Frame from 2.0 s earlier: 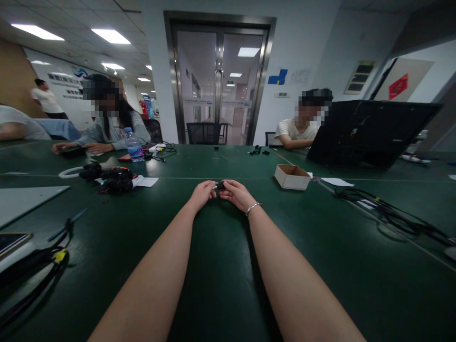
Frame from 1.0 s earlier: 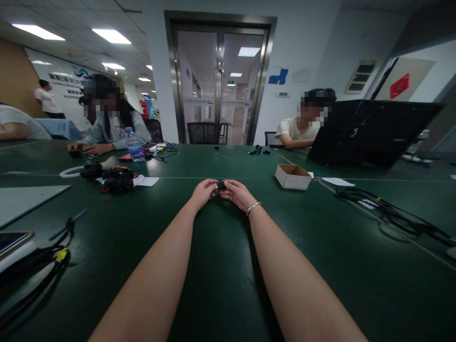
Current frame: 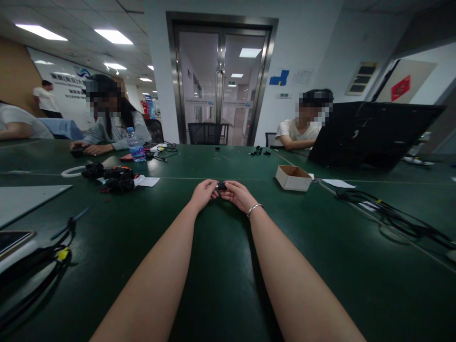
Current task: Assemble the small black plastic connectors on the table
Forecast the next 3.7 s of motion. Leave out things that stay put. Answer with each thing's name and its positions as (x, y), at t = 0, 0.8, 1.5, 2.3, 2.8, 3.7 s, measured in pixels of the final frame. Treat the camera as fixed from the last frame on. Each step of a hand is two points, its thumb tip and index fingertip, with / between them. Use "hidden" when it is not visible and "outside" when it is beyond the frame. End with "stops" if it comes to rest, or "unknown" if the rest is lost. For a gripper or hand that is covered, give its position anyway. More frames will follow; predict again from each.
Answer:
right hand: (224, 183)/(225, 183) (223, 187)/(225, 183) (223, 187)/(226, 183) (223, 189)/(225, 183) (223, 189)/(226, 183) (218, 191)/(220, 183)

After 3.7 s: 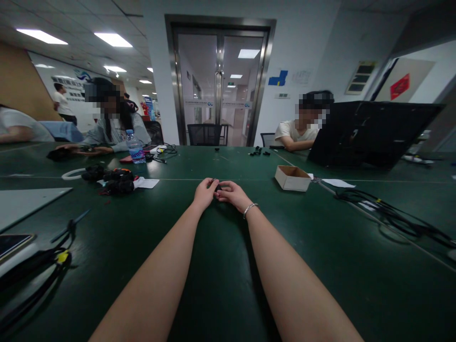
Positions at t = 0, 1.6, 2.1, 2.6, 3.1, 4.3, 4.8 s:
black plastic connector body: (219, 189) hidden (373, 247) (236, 194) (229, 193) stops

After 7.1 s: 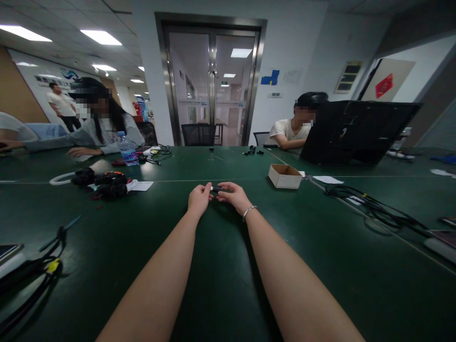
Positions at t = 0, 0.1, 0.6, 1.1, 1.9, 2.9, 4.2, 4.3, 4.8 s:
left hand: (211, 183)/(211, 192) (211, 184)/(211, 194) (210, 185)/(211, 199) (215, 191)/(214, 189) (215, 193)/(214, 189) (213, 189)/(215, 187) stops

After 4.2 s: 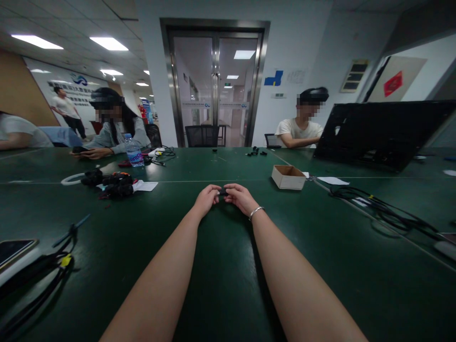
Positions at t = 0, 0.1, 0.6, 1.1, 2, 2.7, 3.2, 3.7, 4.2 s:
black plastic connector body: (223, 192) (223, 192) (224, 192) (219, 194) (241, 211) hidden hidden hidden (217, 192)
small connector insert with metal tip: (218, 192) (217, 192) (218, 192) (215, 194) (214, 212) hidden hidden hidden (212, 191)
left hand: (217, 189)/(221, 190) (217, 189)/(221, 190) (216, 187)/(220, 188) (217, 186)/(215, 191) (217, 221)/(220, 211) unknown
right hand: (225, 190)/(225, 187) (225, 191)/(225, 187) (225, 190)/(225, 187) (220, 199)/(220, 192) (238, 217)/(242, 207) unknown

